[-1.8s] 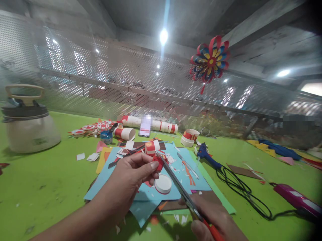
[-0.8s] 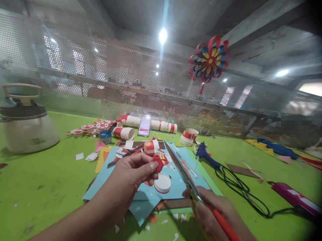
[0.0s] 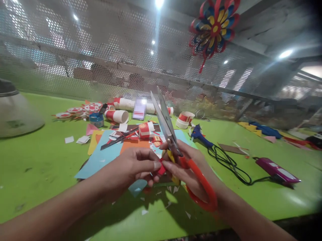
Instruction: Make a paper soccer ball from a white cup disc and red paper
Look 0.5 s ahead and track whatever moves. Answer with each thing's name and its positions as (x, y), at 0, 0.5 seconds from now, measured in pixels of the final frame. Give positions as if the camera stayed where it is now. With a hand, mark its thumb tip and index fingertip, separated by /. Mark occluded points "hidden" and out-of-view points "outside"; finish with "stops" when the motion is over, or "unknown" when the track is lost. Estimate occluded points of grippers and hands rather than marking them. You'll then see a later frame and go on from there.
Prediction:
scissors with red and yellow handles: (176, 151) (183, 148)
small red paper polygon with white back: (161, 169) (163, 157)
right hand: (163, 164)/(162, 152) (168, 153)/(169, 144)

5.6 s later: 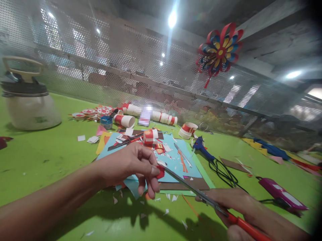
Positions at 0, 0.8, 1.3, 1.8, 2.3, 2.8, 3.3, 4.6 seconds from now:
scissors with red and yellow handles: hidden (215, 205) (217, 206) (204, 177) (186, 178) (189, 193) stops
small red paper polygon with white back: (160, 171) (161, 171) (160, 172) (162, 168) (162, 164) (161, 166) (163, 164) (165, 161)
left hand: (163, 173)/(158, 176) (164, 173)/(159, 176) (163, 174)/(158, 176) (165, 169)/(157, 171) (166, 164)/(158, 170) (164, 166)/(160, 172) (157, 167)/(160, 171) (167, 160)/(163, 168)

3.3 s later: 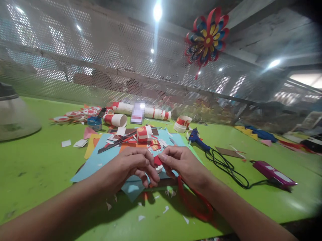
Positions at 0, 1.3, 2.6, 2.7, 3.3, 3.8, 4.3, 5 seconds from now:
small red paper polygon with white back: (157, 161) (159, 158) (154, 147) (152, 146) (144, 145) (145, 147) (151, 151) (157, 159)
small red paper polygon: hidden hidden (164, 155) (164, 154) (159, 161) (161, 164) (171, 173) (171, 173)
left hand: (151, 165)/(155, 168) (161, 156)/(158, 165) (155, 149)/(152, 151) (155, 149)/(151, 150) (149, 144)/(141, 148) (151, 146)/(147, 147) (156, 152)/(153, 152) (161, 166)/(162, 151)
right hand: (158, 154)/(162, 167) (157, 157)/(163, 165) (164, 153)/(166, 161) (164, 153)/(166, 160) (161, 159)/(160, 165) (162, 160)/(165, 169) (170, 146)/(172, 153) (160, 158)/(162, 165)

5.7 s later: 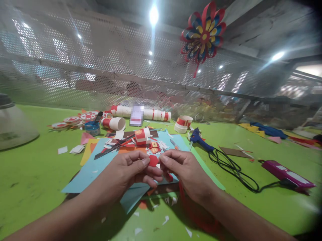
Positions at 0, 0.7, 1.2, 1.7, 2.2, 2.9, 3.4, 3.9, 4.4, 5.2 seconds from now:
left hand: (155, 160)/(155, 165) (158, 167)/(159, 178) (157, 166)/(164, 177) (154, 162)/(155, 169) (154, 163)/(155, 168) (149, 156)/(157, 165) (154, 162)/(152, 167) (154, 164)/(154, 167) (146, 155)/(154, 163) (156, 170)/(152, 173)
right hand: (159, 156)/(159, 167) (159, 160)/(163, 167) (159, 160)/(161, 167) (159, 163)/(161, 169) (162, 151)/(161, 165) (158, 163)/(161, 172) (160, 154)/(161, 165) (155, 164)/(158, 173) (157, 167)/(160, 172) (162, 160)/(159, 162)

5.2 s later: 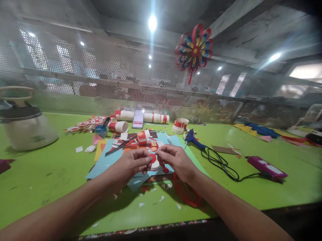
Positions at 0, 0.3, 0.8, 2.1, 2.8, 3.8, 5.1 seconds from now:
small red paper polygon with white back: (152, 158) (154, 167) (155, 163) (151, 155) (152, 156) (149, 153) (153, 159)
left hand: (154, 160)/(151, 163) (154, 166)/(157, 167) (158, 165)/(156, 172) (151, 154)/(154, 161) (153, 156)/(152, 159) (154, 154)/(151, 157) (152, 158)/(154, 160)
right hand: (158, 153)/(156, 155) (156, 168)/(153, 165) (155, 165)/(158, 169) (153, 154)/(157, 159) (152, 155)/(156, 160) (153, 154)/(156, 161) (155, 155)/(159, 160)

